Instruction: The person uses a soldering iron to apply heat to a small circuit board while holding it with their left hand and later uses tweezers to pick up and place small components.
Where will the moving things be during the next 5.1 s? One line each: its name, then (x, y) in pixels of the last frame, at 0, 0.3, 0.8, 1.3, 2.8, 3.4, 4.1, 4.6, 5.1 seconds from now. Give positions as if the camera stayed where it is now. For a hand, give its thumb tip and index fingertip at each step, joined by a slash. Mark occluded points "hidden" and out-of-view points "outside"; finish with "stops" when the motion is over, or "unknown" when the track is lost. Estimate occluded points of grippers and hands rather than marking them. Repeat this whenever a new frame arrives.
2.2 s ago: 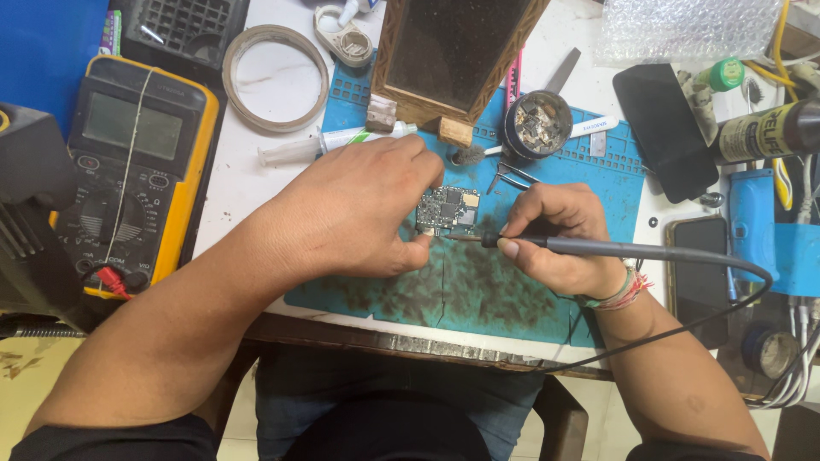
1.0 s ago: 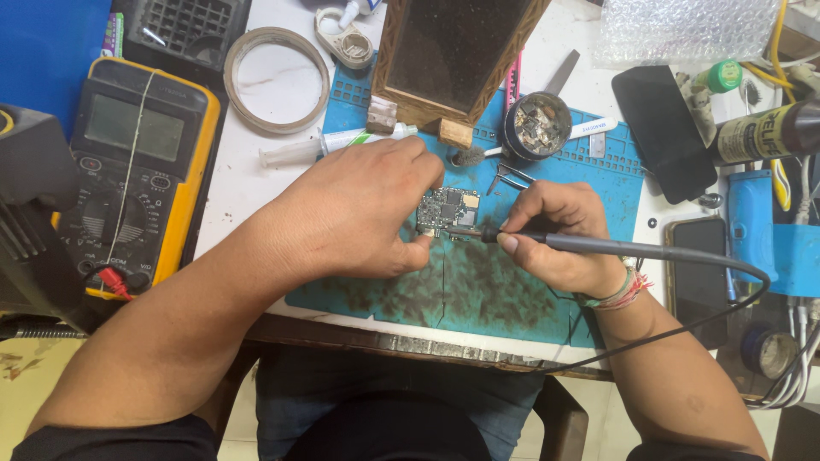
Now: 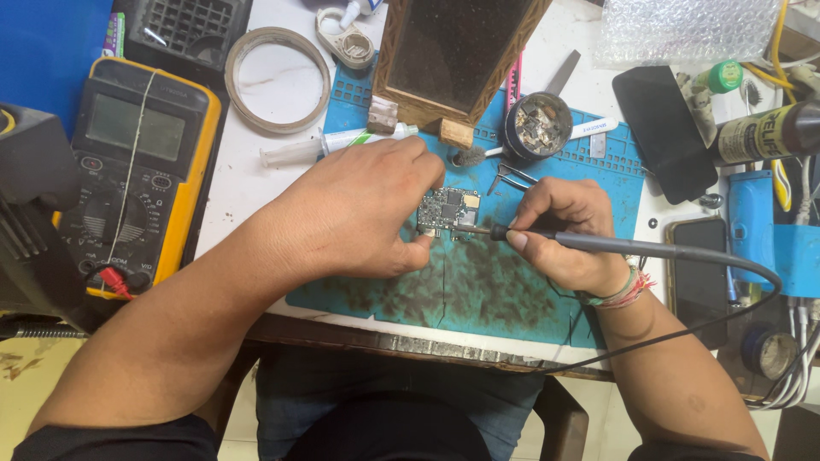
grey soldering iron: (584, 242) (585, 242) (587, 241) (590, 239) (596, 229) (596, 230) (582, 241) stops
right hand: (518, 236)/(528, 234) (517, 235)/(527, 234) (521, 233)/(530, 232) (526, 230)/(535, 228) (533, 213)/(544, 214) (534, 217)/(543, 217) (518, 235)/(527, 234) stops

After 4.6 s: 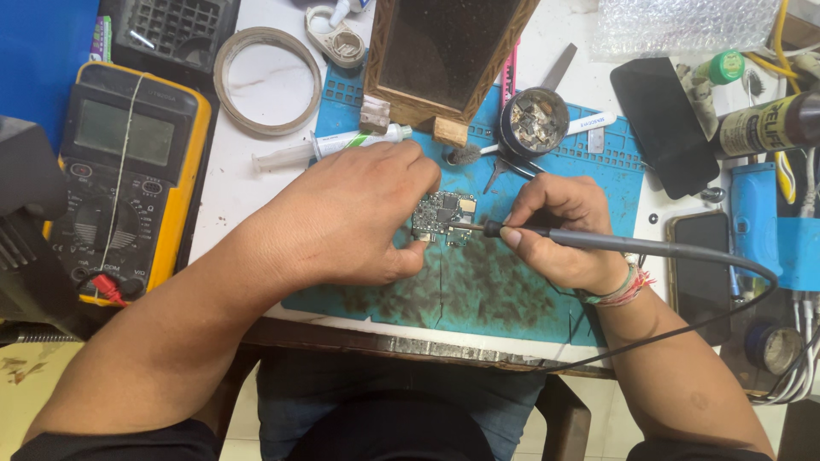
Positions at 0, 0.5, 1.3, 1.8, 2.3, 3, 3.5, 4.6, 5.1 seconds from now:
small circuit board: (443, 215) (443, 216) (442, 215) (442, 216) (442, 217) (442, 216) (441, 216) (431, 203) (429, 208)
grey soldering iron: (578, 238) (576, 240) (576, 240) (573, 244) (570, 248) (570, 247) (569, 246) (599, 229) (578, 232)
left hand: (415, 251)/(410, 192) (414, 252)/(409, 192) (413, 253)/(410, 192) (413, 254)/(408, 193) (412, 253)/(409, 192) (412, 253)/(409, 192) (416, 252)/(408, 192) (423, 245)/(413, 174) (415, 248)/(416, 186)
right hand: (514, 233)/(521, 231) (511, 234)/(520, 232) (509, 234)/(519, 232) (504, 240)/(514, 237) (502, 242)/(513, 240) (502, 243)/(514, 241) (505, 241)/(514, 239) (542, 216)/(549, 214) (513, 228)/(521, 222)

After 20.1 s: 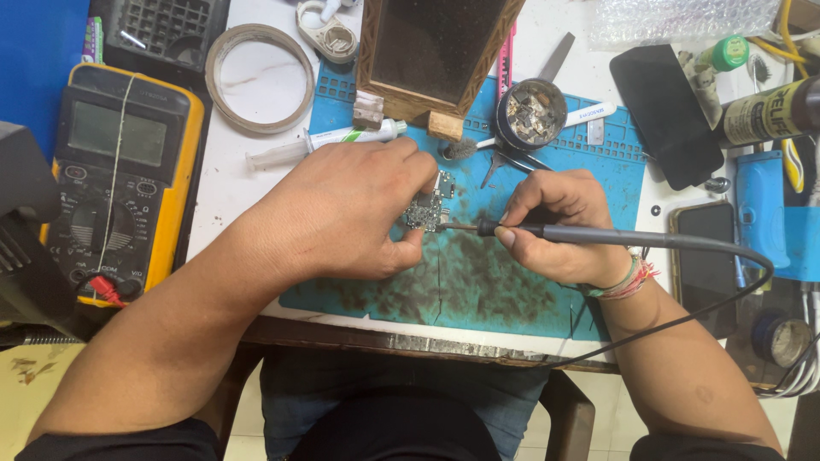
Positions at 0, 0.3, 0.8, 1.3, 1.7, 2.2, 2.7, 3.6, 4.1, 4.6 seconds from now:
grey soldering iron: (573, 234) (573, 233) (588, 227) (638, 178) (629, 173) (625, 176) (636, 192) (559, 286) stops
left hand: (412, 242)/(408, 190) (413, 241)/(409, 189) (417, 240)/(398, 173) (408, 238)/(421, 185) (423, 242)/(391, 177) (414, 239)/(415, 192) (407, 240)/(406, 182) (406, 244)/(417, 189) stops
right hand: (504, 233)/(518, 231) (507, 229)/(520, 227) (524, 219)/(536, 216) (589, 138)/(600, 147) (574, 130)/(584, 137) (571, 131)/(582, 135) (585, 154)/(596, 148) (497, 270)/(504, 260) stops

